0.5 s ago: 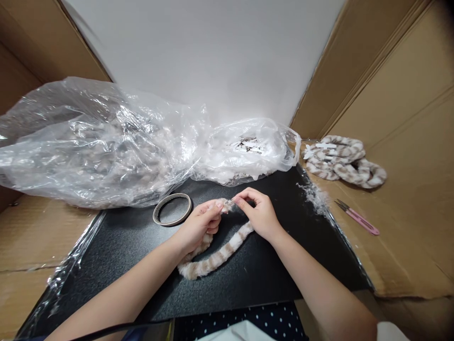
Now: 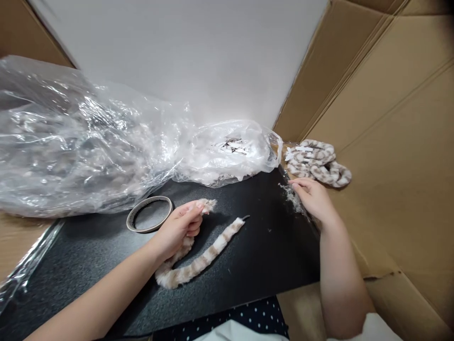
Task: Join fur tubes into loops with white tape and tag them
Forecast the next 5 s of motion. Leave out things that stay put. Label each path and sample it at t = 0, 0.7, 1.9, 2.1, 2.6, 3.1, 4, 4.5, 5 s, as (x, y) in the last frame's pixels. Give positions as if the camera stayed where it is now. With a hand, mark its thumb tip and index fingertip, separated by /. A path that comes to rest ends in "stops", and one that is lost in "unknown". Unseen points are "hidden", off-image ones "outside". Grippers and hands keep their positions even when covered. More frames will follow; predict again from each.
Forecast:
brown and white striped fur tube: (177, 277) (177, 276) (175, 282) (176, 282) (174, 284) (175, 283) (175, 288) stops
left hand: (208, 204)/(202, 216) (207, 204)/(201, 216) (211, 210)/(207, 223) (212, 210)/(207, 222) (212, 210)/(208, 222) (213, 210)/(210, 223) (215, 214)/(211, 228) (214, 215)/(209, 231) (214, 216)/(208, 232)
right hand: (294, 182)/(287, 184) (299, 183)/(297, 184) (284, 186)/(283, 187) (284, 186)/(283, 182) (212, 213)/(210, 213) (209, 214)/(214, 210) (217, 204)/(217, 198) (226, 200)/(227, 201) (295, 181)/(288, 187)

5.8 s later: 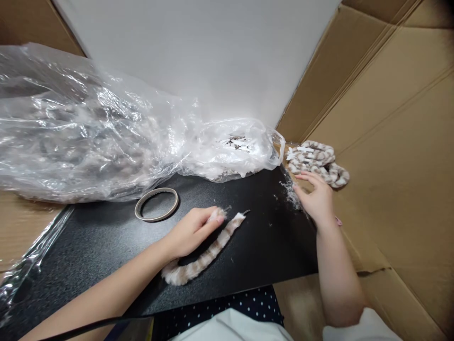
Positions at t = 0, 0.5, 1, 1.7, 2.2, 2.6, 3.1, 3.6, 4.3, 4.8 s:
brown and white striped fur tube: (182, 275) (177, 280) (182, 252) (186, 253) (185, 255) stops
left hand: (226, 218)/(211, 232) (215, 241)/(213, 242) (190, 206)/(181, 212) (194, 207)/(183, 213) (196, 208)/(184, 213) (198, 209)/(190, 214) (199, 208)/(190, 213) unknown
right hand: (292, 184)/(293, 179) (276, 192)/(279, 188) (230, 189)/(221, 190) (263, 206)/(249, 203) (256, 204)/(241, 202) (263, 207)/(254, 197) (277, 196)/(270, 187) (241, 205)/(242, 185) (221, 199)/(222, 182) (245, 194)/(248, 179)

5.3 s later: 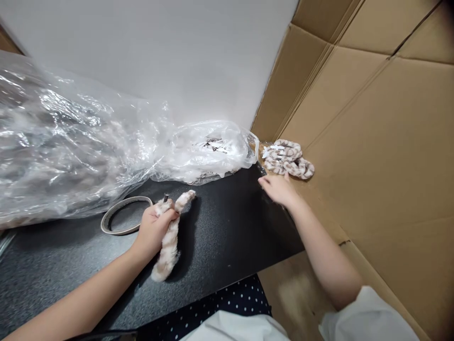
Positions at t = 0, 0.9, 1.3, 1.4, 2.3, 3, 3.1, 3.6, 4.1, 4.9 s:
brown and white striped fur tube: (164, 266) (164, 265) (167, 267) (168, 265) (169, 200) (178, 228) (182, 207) (183, 230) (178, 233) (183, 237)
left hand: (179, 212)/(166, 221) (177, 213)/(168, 220) (184, 217)/(176, 220) (186, 215)/(180, 219) (35, 168)/(41, 181) (113, 202)/(120, 208) (86, 205)/(93, 211) (113, 203)/(126, 208) (188, 198)/(191, 188) (196, 204)/(188, 219)
right hand: (259, 178)/(258, 183) (253, 169)/(252, 178) (235, 188)/(235, 189) (204, 196)/(203, 207) (235, 168)/(238, 178) (235, 168)/(235, 175) (242, 166)/(240, 173) (239, 162)/(233, 172) (201, 195)/(197, 191) (202, 194)/(204, 195)

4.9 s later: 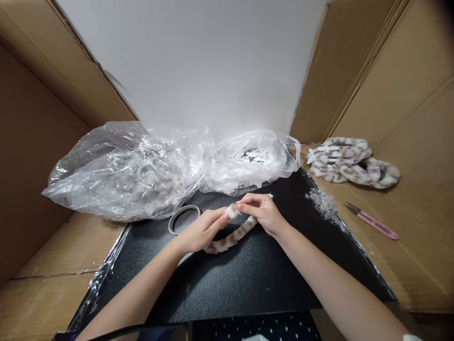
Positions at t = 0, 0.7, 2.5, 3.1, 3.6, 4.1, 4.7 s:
brown and white striped fur tube: (220, 246) (225, 240) (207, 232) (186, 241) (246, 221) (213, 232) (219, 248)
left hand: (231, 215)/(225, 229) (233, 190)/(234, 199) unknown
right hand: (236, 207)/(239, 207) (222, 209)/(220, 201) (267, 217)/(266, 218) (254, 214)/(256, 216) (313, 198)/(316, 198) (272, 194)/(270, 192) (243, 208)/(241, 197)

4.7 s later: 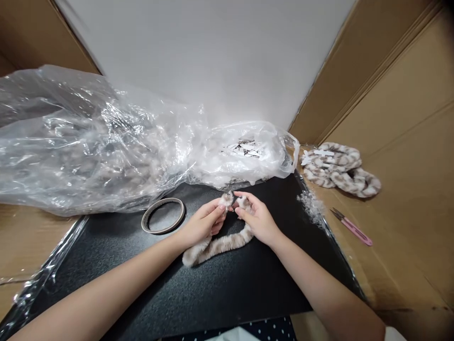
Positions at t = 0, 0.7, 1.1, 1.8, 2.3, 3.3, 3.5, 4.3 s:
brown and white striped fur tube: (206, 252) (223, 253) (225, 258) (208, 268) (208, 277) (214, 270) (213, 271) (207, 278)
small white tag with dark loop: hidden hidden hidden hidden (251, 148) (241, 214) (236, 228) (243, 235)
left hand: (228, 205)/(230, 211) (222, 200)/(222, 205) (231, 219)/(225, 188) (226, 203)/(227, 210) (232, 208)/(234, 215) (236, 210)/(230, 221) (236, 212)/(231, 223) (242, 220)/(237, 231)
right hand: (235, 207)/(233, 194) (261, 188)/(255, 188) (249, 195)/(247, 185) (244, 162)/(247, 157) (250, 148)/(250, 149) (244, 212)/(240, 205) (237, 215)/(240, 208) (240, 216)/(245, 215)

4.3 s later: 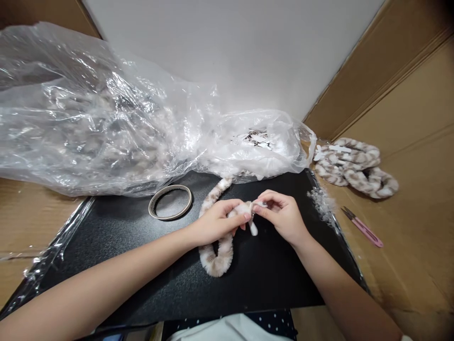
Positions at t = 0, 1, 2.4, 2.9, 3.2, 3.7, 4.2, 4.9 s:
brown and white striped fur tube: (216, 268) (288, 163) hidden (257, 225) (265, 222) (267, 228) (273, 228) (274, 230)
small white tag with dark loop: (253, 227) hidden hidden hidden (217, 210) (197, 201) (211, 220) (207, 235)
left hand: (253, 212)/(246, 223) (220, 163)/(209, 171) (263, 220)/(261, 206) (221, 199)/(215, 185) (218, 197)/(219, 195) (201, 188)/(207, 182) (209, 206)/(213, 211) (208, 215)/(212, 225)
right hand: (252, 209)/(255, 207) (368, 169)/(383, 171) unknown

